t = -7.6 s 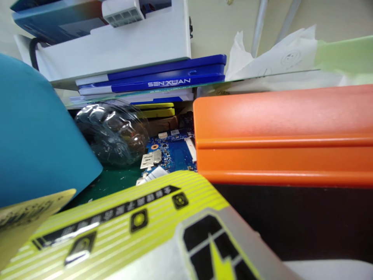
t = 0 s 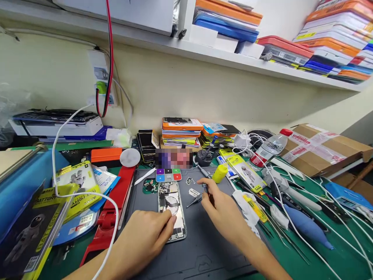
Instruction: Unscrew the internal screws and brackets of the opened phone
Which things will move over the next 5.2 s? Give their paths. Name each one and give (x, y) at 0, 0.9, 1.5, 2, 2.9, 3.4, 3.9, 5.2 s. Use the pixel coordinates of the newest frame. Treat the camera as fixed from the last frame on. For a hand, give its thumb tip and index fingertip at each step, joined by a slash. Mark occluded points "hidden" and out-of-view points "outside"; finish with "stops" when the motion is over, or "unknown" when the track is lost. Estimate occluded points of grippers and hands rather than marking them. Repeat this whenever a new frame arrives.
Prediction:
gray precision screwdriver: (196, 200) (200, 196) (211, 196) (208, 201) (201, 199) (191, 210) (185, 216) (184, 216)
left hand: (171, 215)/(164, 229) (170, 215)/(162, 227) (170, 215)/(163, 227) (169, 215)/(163, 226) (164, 205)/(161, 215) (163, 209)/(161, 219) (163, 212)/(161, 222) (164, 217)/(165, 219)
right hand: (205, 190)/(198, 180) (193, 202)/(200, 201) (199, 189)/(198, 181) (191, 201)/(192, 190) (189, 202)/(192, 180) (178, 213)/(178, 194) (178, 219)/(169, 203) (188, 218)/(175, 198)

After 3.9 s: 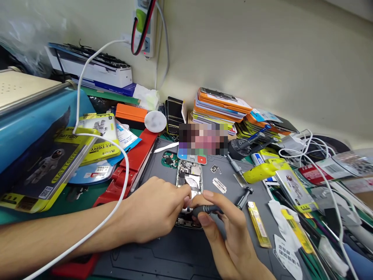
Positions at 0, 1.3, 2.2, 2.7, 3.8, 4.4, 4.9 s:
gray precision screwdriver: (207, 210) (209, 209) (215, 210) (207, 219) (239, 207) (227, 205) (219, 211)
left hand: (183, 197)/(179, 207) (184, 203)/(185, 205) (192, 189)/(177, 201) (192, 194)/(178, 203) (194, 213)/(191, 215) (194, 237)/(186, 238) (193, 232)/(189, 235)
right hand: (208, 215)/(205, 192) (222, 220)/(214, 188) (212, 216)/(219, 191) (208, 222)/(206, 208) (232, 208)/(249, 187) (223, 211)/(229, 188) (218, 215)/(220, 198)

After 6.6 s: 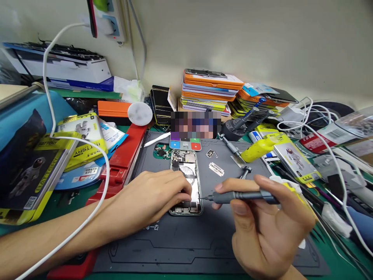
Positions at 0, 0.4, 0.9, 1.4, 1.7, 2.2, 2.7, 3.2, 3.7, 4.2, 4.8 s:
gray precision screwdriver: (239, 197) (227, 192) (226, 183) (226, 179) (226, 176) (228, 175) (229, 175) (229, 177) (228, 175) (222, 175) (221, 175)
left hand: (188, 197)/(187, 197) (185, 180)/(181, 186) (190, 185)/(187, 192) (193, 185)/(188, 194) (194, 187)/(191, 191) (193, 184)/(193, 189) (193, 183)/(193, 189) (194, 184)/(193, 189) (191, 184)/(195, 187) (192, 187)/(194, 192) (193, 189)/(195, 195)
right hand: (235, 196)/(253, 173) (222, 196)/(233, 168) (229, 183)/(240, 155) (232, 177)/(239, 156) (236, 171)/(238, 153) (237, 172)/(240, 154) (237, 170)/(241, 154) (238, 174)/(243, 156) (237, 172)/(242, 155) (232, 170)/(234, 154) (230, 169)/(232, 155)

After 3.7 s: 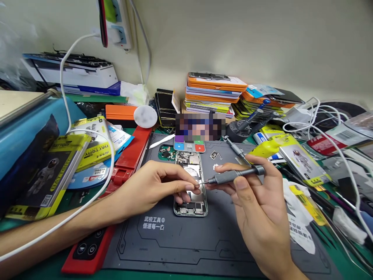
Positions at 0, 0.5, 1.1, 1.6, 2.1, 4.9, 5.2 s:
gray precision screwdriver: (232, 177) (226, 176) (225, 177) (223, 177) (223, 177) (233, 172) (230, 192)
left hand: (196, 185)/(200, 189) (196, 188)/(198, 193) (198, 190)/(200, 196) stops
right hand: (242, 174)/(246, 157) (236, 172)/(238, 156) (235, 170)/(236, 157) (232, 170)/(232, 156) (231, 170)/(231, 155) (241, 167)/(243, 151) (226, 193)/(239, 170)

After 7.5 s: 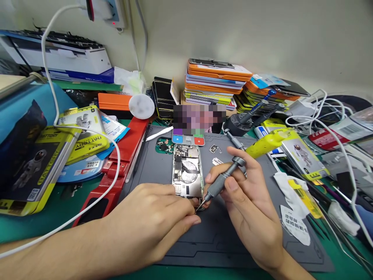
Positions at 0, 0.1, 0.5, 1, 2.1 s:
right hand: (229, 173)/(227, 151) (229, 173)/(226, 151) (230, 173)/(228, 151) (234, 181)/(231, 154) (232, 175)/(231, 153)

